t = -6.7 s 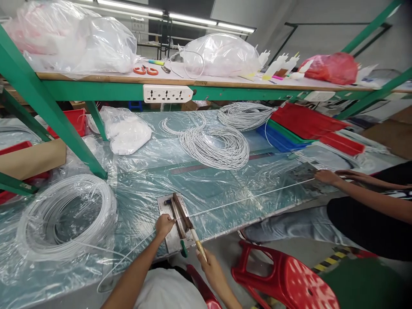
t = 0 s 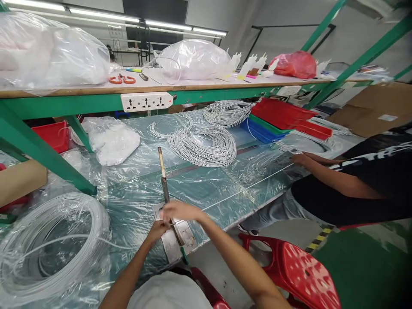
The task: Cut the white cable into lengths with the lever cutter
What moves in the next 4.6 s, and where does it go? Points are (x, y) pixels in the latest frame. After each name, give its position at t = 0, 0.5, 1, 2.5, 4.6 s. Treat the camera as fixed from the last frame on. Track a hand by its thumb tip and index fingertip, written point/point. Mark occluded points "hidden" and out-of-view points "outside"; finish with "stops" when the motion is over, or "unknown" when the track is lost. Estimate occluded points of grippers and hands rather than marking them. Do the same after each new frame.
cutter lever with wooden handle: (164, 176) (164, 174) (182, 203) (178, 194) (163, 177)
white cable: (170, 223) (171, 224) (172, 226) (163, 230) (139, 266)
right hand: (160, 211)/(162, 219) (165, 145)/(157, 157) (190, 201)/(186, 203) (188, 189)/(180, 191) (274, 194)/(273, 200)

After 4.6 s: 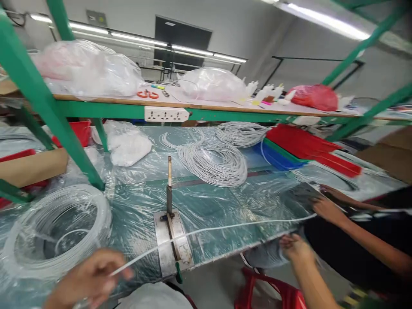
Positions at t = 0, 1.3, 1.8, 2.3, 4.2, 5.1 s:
cutter lever with wooden handle: (169, 184) (169, 184) (169, 184) (169, 184) (183, 251) (168, 183)
white cable: (138, 258) (126, 255) (167, 244) (168, 242) (164, 235) (149, 230)
right hand: (282, 222)/(280, 228) (91, 257)/(79, 280) (89, 268)/(89, 283) (169, 202)/(168, 206) (185, 275)/(182, 275) (166, 173)/(168, 167)

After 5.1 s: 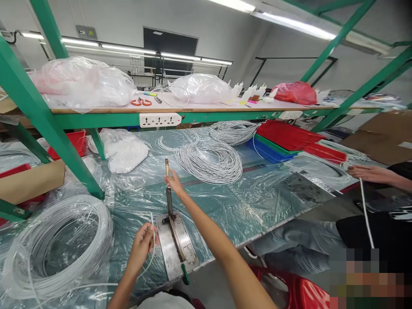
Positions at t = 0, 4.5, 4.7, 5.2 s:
white cable: (153, 233) (173, 246) stops
left hand: (155, 224)/(156, 232) (175, 244)/(172, 252) (174, 242)/(171, 252) (174, 244)/(174, 249)
right hand: (165, 176)/(167, 170) (158, 282)/(162, 273) (175, 188)/(173, 190) (169, 162)/(164, 170)

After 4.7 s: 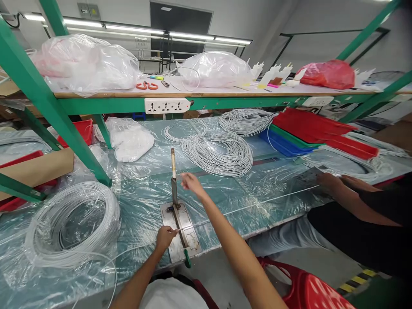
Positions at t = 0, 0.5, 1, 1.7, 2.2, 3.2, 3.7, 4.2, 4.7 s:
cutter lever with wooden handle: (174, 177) (174, 176) (176, 175) (176, 176) (189, 198) (195, 237) (197, 224) (173, 177) (174, 175)
white cable: (178, 231) (177, 231) (177, 230) (178, 229) (179, 229) (178, 229) (167, 226) (155, 222) (161, 222)
right hand: (180, 178)/(178, 180) (175, 151)/(170, 159) (174, 151)/(170, 159) (180, 150)/(172, 160) (193, 195)/(192, 198) (198, 255)/(197, 264) (205, 237)/(199, 232) (173, 155)/(170, 160) (136, 260)/(135, 251)

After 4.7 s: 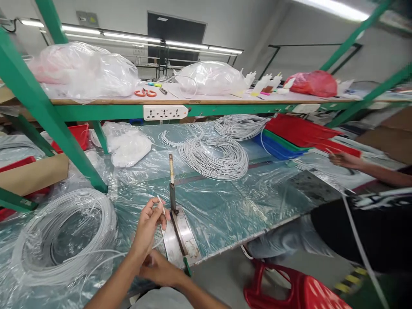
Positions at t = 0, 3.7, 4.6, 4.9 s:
cutter lever with wooden handle: (172, 182) (172, 182) (180, 183) (195, 211)
white cable: (161, 232) (168, 233) (176, 233) (176, 233)
left hand: (164, 203)/(164, 205) (177, 232)/(174, 239) stops
right hand: (135, 274)/(133, 264) (166, 230)/(168, 230) (183, 158)/(176, 170) (203, 218)/(196, 214)

